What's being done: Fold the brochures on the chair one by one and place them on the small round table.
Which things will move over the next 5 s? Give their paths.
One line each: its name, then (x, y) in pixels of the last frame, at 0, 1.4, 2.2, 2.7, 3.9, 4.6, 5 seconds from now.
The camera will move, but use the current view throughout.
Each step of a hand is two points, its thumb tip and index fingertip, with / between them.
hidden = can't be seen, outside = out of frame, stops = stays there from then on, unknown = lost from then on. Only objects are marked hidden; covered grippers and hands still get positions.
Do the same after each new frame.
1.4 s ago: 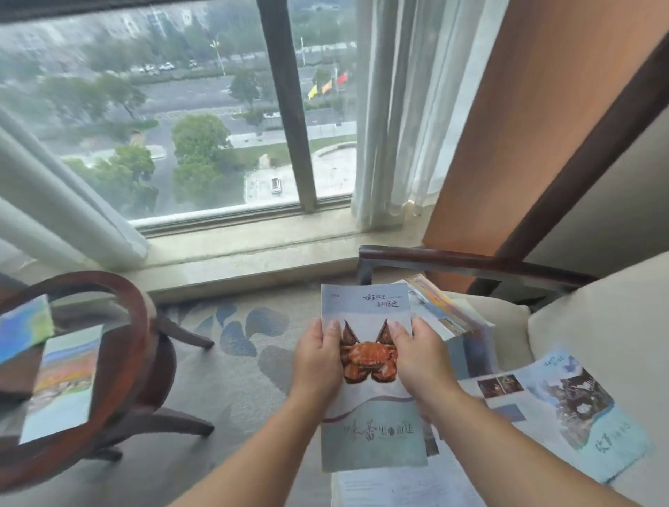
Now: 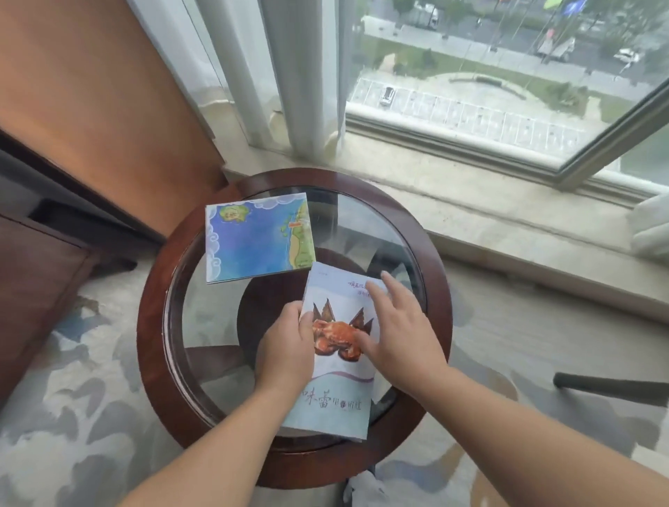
brochure with crab cover: (337, 352) (328, 358) (333, 362) (423, 396) stops
left hand: (303, 309)/(308, 312) (344, 338)/(328, 297) (363, 424)/(335, 365) outside/(635, 467) outside outside outside
right hand: (351, 327)/(369, 277) (350, 332)/(357, 293) (361, 327)/(372, 284) outside outside outside outside

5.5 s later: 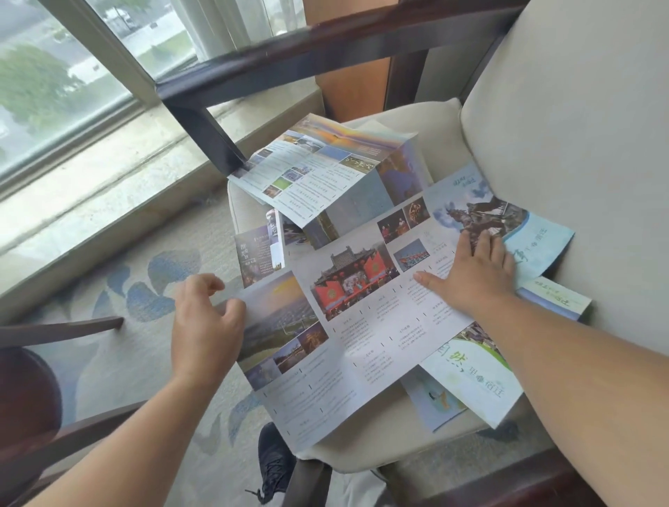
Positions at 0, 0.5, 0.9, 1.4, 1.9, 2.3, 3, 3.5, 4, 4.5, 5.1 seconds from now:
brochure with horse statue cover: (385, 298) (386, 303) (395, 292) (381, 293) (403, 265) hidden hidden hidden hidden hidden hidden
left hand: (227, 300)/(223, 290) (314, 311)/(307, 268) (403, 373)/(372, 302) (388, 355)/(403, 323) (377, 361)/(407, 302) (319, 348)/(395, 235) unknown
right hand: (413, 270)/(469, 227) (413, 269)/(469, 228) (427, 267)/(480, 226) (438, 269)/(470, 237) (543, 305)/(499, 241) outside unknown

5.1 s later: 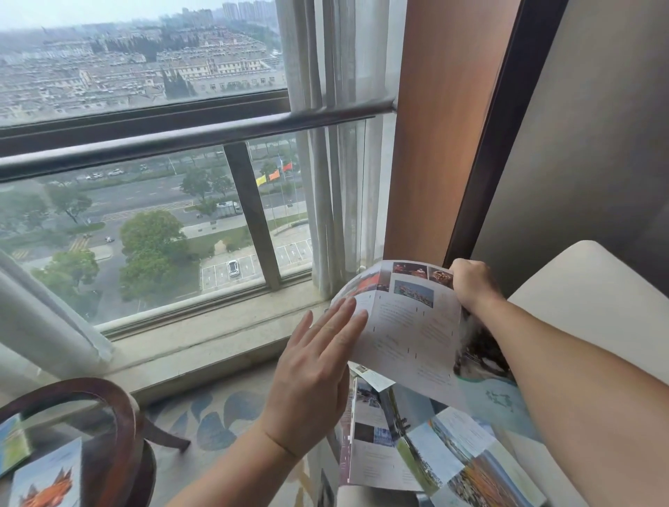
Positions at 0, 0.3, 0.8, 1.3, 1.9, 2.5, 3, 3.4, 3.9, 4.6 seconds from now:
brochure with horse statue cover: (397, 329) (399, 325) (403, 322) (413, 310) (416, 311) (387, 305) (362, 289) (364, 278) (365, 269) (371, 259)
left hand: (337, 345)/(361, 310) (333, 348)/(358, 311) (339, 344)/(364, 307) (344, 330)/(368, 295) (350, 325)/(372, 294) (340, 294)/(351, 274) (322, 286)/(332, 261) (313, 301)/(327, 277) (325, 309)/(340, 280) (331, 304)/(336, 268)
right hand: (456, 263)/(447, 284) (454, 263)/(452, 279) (459, 257)/(455, 276) (466, 249)/(459, 268) (465, 251)/(458, 270) (424, 248)/(429, 241) (354, 346)/(366, 291) (409, 302)/(394, 267) (405, 291)/(397, 256) (403, 265)/(393, 256)

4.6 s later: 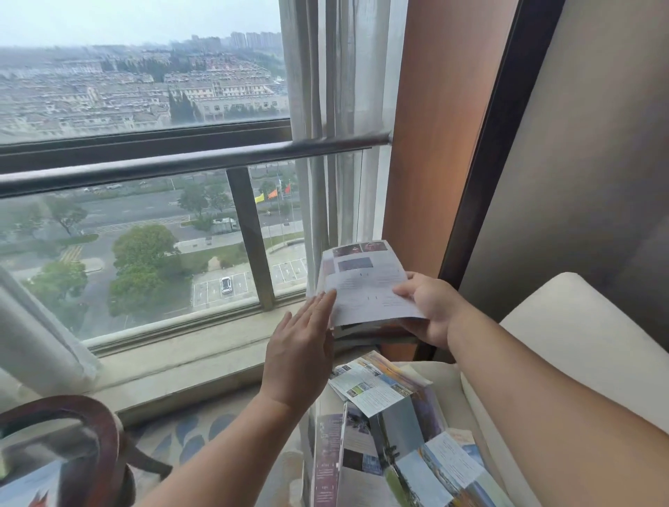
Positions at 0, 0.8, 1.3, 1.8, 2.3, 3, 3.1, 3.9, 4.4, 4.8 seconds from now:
brochure with horse statue cover: (364, 285) (364, 310) (356, 316) (359, 311) (370, 287) (371, 289) (369, 291) (335, 292) (258, 326) (57, 448)
left hand: (324, 327)/(330, 293) (300, 339)/(308, 303) (321, 349)/(326, 297) (369, 365)/(377, 309) (315, 354)/(309, 316) (287, 336)/(298, 295) (284, 334)/(295, 293) (332, 304)/(330, 282) (227, 342)/(228, 303) outside
right hand: (394, 292)/(384, 283) (420, 295)/(399, 270) (396, 308)/(373, 276) (371, 300)/(364, 310) (405, 270)/(391, 270) (436, 281)/(423, 277) (439, 284)/(425, 281) (342, 311)/(322, 293) (266, 307)/(280, 282) (101, 372)/(101, 346)

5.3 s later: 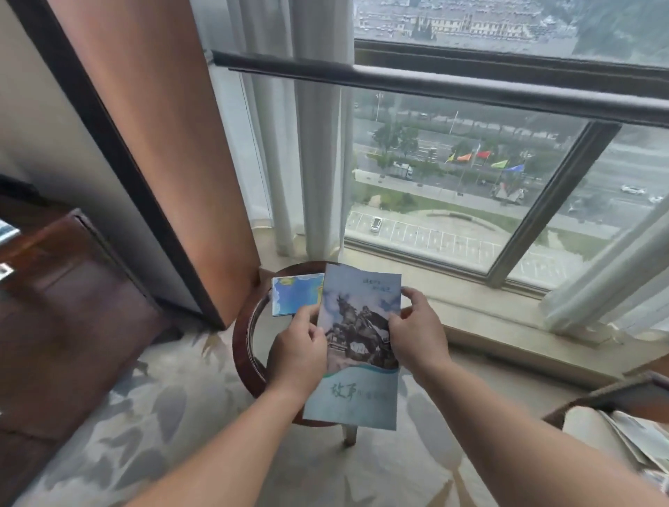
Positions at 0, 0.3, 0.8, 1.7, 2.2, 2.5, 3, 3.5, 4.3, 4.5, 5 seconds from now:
brochure with horse statue cover: (356, 347) (349, 333) (337, 342) (338, 341) (340, 343) (340, 344) (341, 344) (342, 347) (341, 347) (341, 347) (359, 342)
left hand: (314, 325)/(319, 304) (311, 323)/(320, 310) (317, 343)/(318, 337) (324, 346)/(321, 331) (356, 371)/(340, 340) (363, 379)/(340, 348) (356, 389)/(341, 357) (350, 383)/(337, 352) (350, 383)/(337, 349) (351, 379)/(339, 347) (440, 371)/(439, 344)
right hand: (393, 308)/(395, 287) (380, 314)/(380, 296) (365, 340)/(364, 329) (341, 344)/(352, 317) (344, 343)/(353, 318) (345, 341)/(354, 318) (344, 346)/(352, 322) (346, 350)/(354, 326) (347, 350)/(355, 327) (345, 349)/(354, 326) (469, 381)/(483, 367)

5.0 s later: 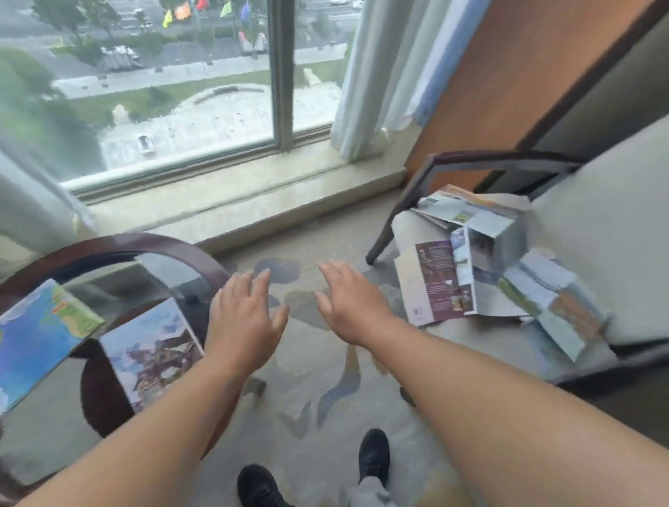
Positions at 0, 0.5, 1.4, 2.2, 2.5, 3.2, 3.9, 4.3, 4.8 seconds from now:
green brochure with sunset and lake photos: (507, 251) (507, 251) (514, 254) (555, 255) (575, 250) (593, 288) (625, 271) (625, 264) (631, 266)
left hand: (284, 302)/(265, 270) (510, 276)/(491, 242) (564, 315)/(539, 290) (613, 305)/(617, 307) (596, 286)/(593, 274) (560, 318)/(588, 292) (661, 299)/outside (592, 302)/(588, 272) (595, 280)/(583, 266)
right hand: (318, 288)/(322, 258) (542, 281)/(536, 264) (570, 307)/(572, 295) (601, 292)/(592, 294) (653, 289)/(640, 283) outside (655, 263)/(633, 275) outside/(668, 262) outside

